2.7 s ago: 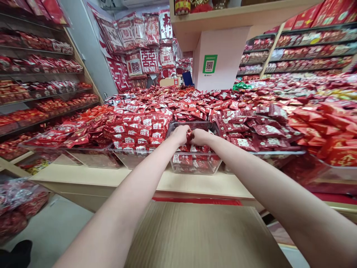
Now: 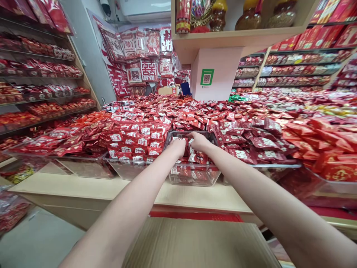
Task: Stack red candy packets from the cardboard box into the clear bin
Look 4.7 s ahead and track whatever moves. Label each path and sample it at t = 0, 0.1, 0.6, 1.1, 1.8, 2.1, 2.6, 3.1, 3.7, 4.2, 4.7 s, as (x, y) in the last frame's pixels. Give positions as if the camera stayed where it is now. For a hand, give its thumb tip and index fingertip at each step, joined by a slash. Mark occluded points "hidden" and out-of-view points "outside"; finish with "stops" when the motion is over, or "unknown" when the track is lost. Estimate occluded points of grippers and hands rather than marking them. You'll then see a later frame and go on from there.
right hand: (193, 144)/(187, 137) (194, 142)/(190, 135) (195, 146)/(196, 141) (196, 146)/(193, 141) (196, 142)/(194, 140) (198, 148)/(195, 143) (202, 159)/(198, 157) (199, 153)/(197, 152) (195, 144)/(192, 143) (197, 146)/(195, 143) (197, 139)/(195, 139)

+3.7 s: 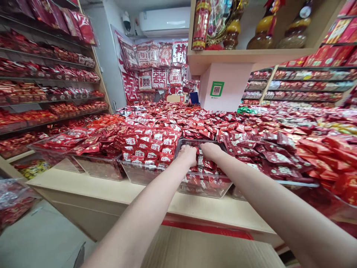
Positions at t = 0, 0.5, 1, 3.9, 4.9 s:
left hand: (196, 161)/(196, 153) (195, 160)/(196, 154) (196, 161)/(197, 155) outside outside
right hand: (205, 151)/(202, 150) (207, 154)/(205, 151) (207, 147)/(205, 147) outside outside

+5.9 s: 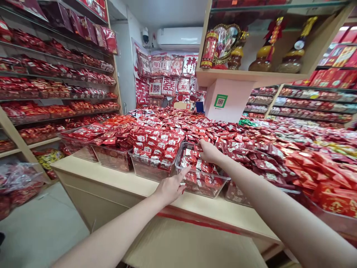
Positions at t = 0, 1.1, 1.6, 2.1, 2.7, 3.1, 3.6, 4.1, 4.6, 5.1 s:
red and white candy packet: (183, 185) (185, 193) (185, 193) (185, 194) (184, 194) (184, 195) (184, 194) (188, 172) hidden hidden
left hand: (185, 186)/(189, 168) (188, 191)/(189, 169) (187, 191)/(189, 169) (187, 191)/(189, 169) (187, 191)/(189, 169) (187, 192)/(188, 169) (187, 191)/(188, 169) (187, 167)/(190, 163) (202, 170)/(203, 162) (203, 166)/(204, 155)
right hand: (202, 153)/(199, 148) (203, 154)/(204, 150) (204, 158)/(205, 152) (205, 156)/(203, 152) (205, 156)/(203, 152) (204, 157)/(201, 153) (206, 152)/(205, 150) stops

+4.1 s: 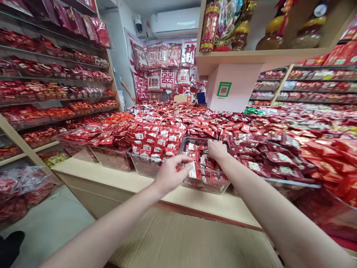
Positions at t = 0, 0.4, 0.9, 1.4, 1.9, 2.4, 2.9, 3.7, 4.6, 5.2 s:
red and white candy packet: hidden hidden hidden hidden hidden (206, 146) (209, 144) (204, 155) stops
left hand: (190, 164)/(192, 159) (207, 165)/(207, 156) (207, 160)/(208, 149) (207, 162)/(209, 149) (207, 160)/(209, 149) (207, 143)/(205, 140) (206, 132)/(205, 131) (203, 151)/(203, 149) (201, 158)/(200, 154) (202, 159)/(204, 156)

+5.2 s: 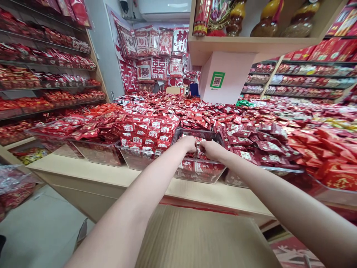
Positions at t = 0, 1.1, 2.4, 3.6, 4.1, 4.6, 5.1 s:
red and white candy packet: (199, 148) (197, 148) (198, 137) (185, 135) stops
left hand: (195, 152)/(197, 148) (191, 147)/(191, 144) (195, 130)/(191, 126) (189, 131)/(182, 129) (187, 137)/(180, 132) stops
right hand: (206, 151)/(202, 150) (204, 146)/(200, 148) (201, 132)/(200, 133) (196, 134)/(190, 132) (202, 141)/(200, 141) (202, 139)/(200, 140) (202, 144)/(201, 144)

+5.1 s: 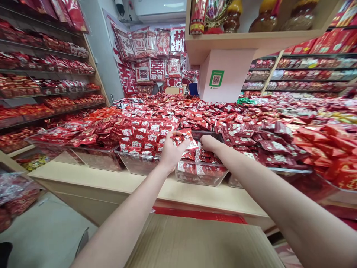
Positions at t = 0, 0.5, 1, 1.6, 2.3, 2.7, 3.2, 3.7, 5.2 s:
red and white candy packet: (186, 139) (185, 137) (186, 139) (185, 139) (185, 139) (182, 135) (202, 138) hidden hidden
left hand: (189, 141)/(181, 135) (188, 138)/(179, 134) (186, 139)/(179, 135) (187, 140)/(179, 135) (187, 140)/(179, 135) (187, 141)/(176, 128) (186, 141)/(179, 130) (187, 143)/(181, 133) (194, 152)/(199, 145)
right hand: (204, 145)/(202, 145) (188, 144)/(185, 142) (202, 146)/(202, 145) (202, 143)/(200, 143) (200, 145)/(197, 143) (187, 128)/(186, 137) (205, 129)/(209, 124) (202, 142)/(204, 141) (203, 141)/(202, 141)

